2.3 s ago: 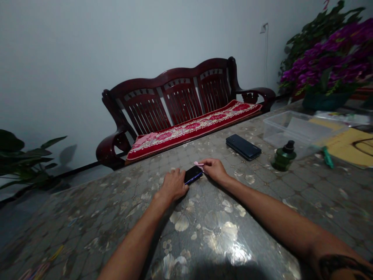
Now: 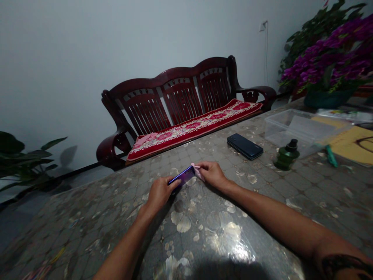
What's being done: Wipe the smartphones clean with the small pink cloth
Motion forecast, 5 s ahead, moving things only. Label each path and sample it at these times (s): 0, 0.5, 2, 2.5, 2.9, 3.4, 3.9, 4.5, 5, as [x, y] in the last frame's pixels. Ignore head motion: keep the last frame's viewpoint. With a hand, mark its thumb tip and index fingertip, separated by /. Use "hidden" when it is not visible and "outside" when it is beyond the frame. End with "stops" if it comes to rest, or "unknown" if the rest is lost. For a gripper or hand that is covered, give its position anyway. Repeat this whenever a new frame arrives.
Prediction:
purple smartphone: [181, 177] [175, 181] [186, 188] stops
small pink cloth: [197, 171] [198, 173] [189, 184] [183, 180] [182, 173] [181, 175] [182, 175] [187, 171] [188, 168]
left hand: [180, 180]/[179, 183] [169, 180]/[171, 177] [185, 207]/[189, 192] [190, 207]/[188, 193] [191, 205]/[192, 197] stops
right hand: [198, 170]/[192, 169] [199, 171]/[193, 171] [193, 186]/[187, 188] [186, 180]/[182, 184] [184, 172]/[181, 175] [187, 175]/[181, 178] [182, 176]/[181, 178] [184, 172]/[183, 168] [185, 166]/[183, 163]

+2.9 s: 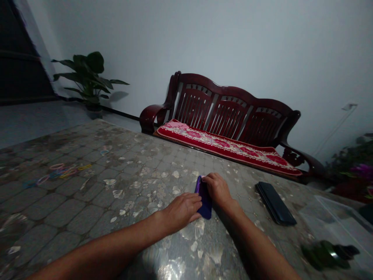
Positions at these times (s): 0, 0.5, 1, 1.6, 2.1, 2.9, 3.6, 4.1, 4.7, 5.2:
small pink cloth: [203, 180] [202, 182] [205, 183] [209, 183] [212, 181] [202, 180] [198, 177] [200, 178] [202, 179] [206, 179]
right hand: [206, 181]/[201, 181] [208, 186]/[201, 184] [206, 184]/[202, 184] [207, 182]/[206, 176] [212, 177]/[209, 173] [206, 182]/[200, 183] [203, 179]/[196, 179] [202, 189]/[195, 188] [207, 185]/[199, 183] [211, 182]/[203, 180]

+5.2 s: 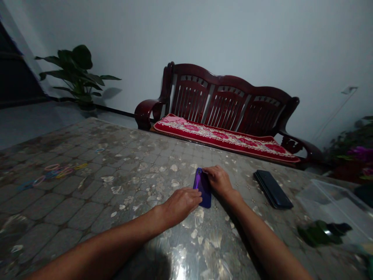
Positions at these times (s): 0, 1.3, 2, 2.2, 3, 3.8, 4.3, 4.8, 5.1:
purple smartphone: [203, 188] [200, 188] [199, 184] [200, 185] [202, 186] [200, 184] [201, 184] [201, 184] [196, 184]
small pink cloth: [205, 171] [205, 191] [212, 182] [211, 183] [214, 182] [202, 181] [208, 180] [205, 181] [203, 182]
left hand: [198, 205]/[201, 204] [190, 180]/[211, 177] [185, 183]/[194, 171] [190, 188]/[191, 175] [188, 200]/[194, 188] [189, 191]/[194, 189] stops
right hand: [209, 174]/[202, 171] [210, 196]/[202, 196] [218, 187]/[210, 184] [217, 188]/[209, 184] [218, 188]/[211, 183] [204, 188]/[198, 185] [211, 187]/[205, 185] [206, 182]/[203, 182] [197, 183]/[194, 183]

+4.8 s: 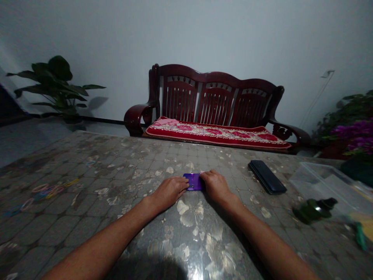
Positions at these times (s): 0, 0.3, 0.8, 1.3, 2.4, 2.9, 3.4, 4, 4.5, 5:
small pink cloth: [202, 178] [200, 180] [196, 181] [199, 181] [208, 177] [209, 176] [203, 175] [208, 173] [211, 172] [212, 182]
left hand: [185, 189]/[190, 188] [185, 189]/[191, 187] [184, 189]/[190, 187] [184, 189]/[190, 187] [184, 189]/[190, 187] [184, 189]/[190, 188] [184, 189]/[190, 187] [184, 189]/[190, 187] [184, 192]/[195, 178] [184, 191]/[194, 177]
right hand: [203, 179]/[200, 180] [194, 181]/[191, 182] [200, 188]/[195, 188] [202, 187]/[197, 188] [210, 182]/[205, 182] [213, 180]/[207, 179] [206, 180]/[201, 179] [213, 178]/[206, 175] [216, 177]/[208, 174] [220, 186]/[210, 185]

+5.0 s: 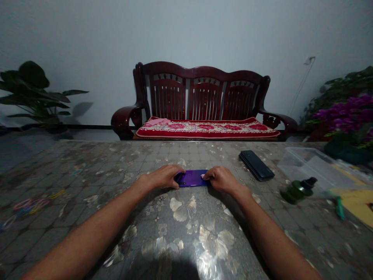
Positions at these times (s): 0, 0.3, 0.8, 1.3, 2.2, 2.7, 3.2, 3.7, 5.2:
small pink cloth: [204, 177] [205, 171] [198, 175] [191, 178] [196, 172] [194, 178] stops
left hand: [176, 188]/[185, 174] [178, 189]/[185, 176] [182, 193]/[184, 183] [188, 194]/[181, 185] [192, 191]/[189, 181] [196, 173]/[199, 168] [197, 174]/[201, 168] [191, 174]/[195, 169] [190, 178]/[194, 169]
right hand: [211, 180]/[202, 179] [212, 175]/[203, 175] [204, 179]/[197, 180] [198, 182]/[191, 182] [201, 175]/[194, 174] [202, 183]/[193, 183] [199, 182]/[191, 183] [197, 183]/[189, 183] [200, 186]/[191, 186]

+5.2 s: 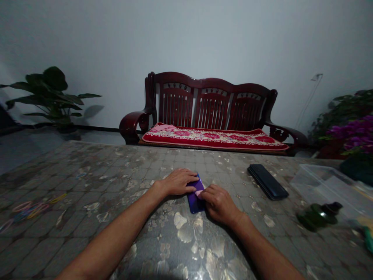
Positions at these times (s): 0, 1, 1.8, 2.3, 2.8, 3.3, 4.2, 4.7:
purple smartphone: [195, 193] [198, 199] [194, 190] [197, 186] [197, 182] [193, 177] [199, 196] [202, 198]
small pink cloth: [199, 193] [204, 190] [202, 190] [212, 179] [218, 181] stops
left hand: [197, 191]/[201, 181] [192, 204]/[201, 190] [178, 199]/[192, 187] [180, 193]/[191, 187] [186, 186]/[188, 188] [188, 177]/[183, 183] [191, 212]/[195, 198] [197, 216]/[201, 200]
right hand: [207, 201]/[198, 200] [211, 197]/[202, 195] [209, 198]/[201, 194] [214, 183]/[209, 177] [220, 181]/[215, 175] [221, 180]/[216, 175] [220, 183]/[214, 176] [219, 183]/[214, 177]

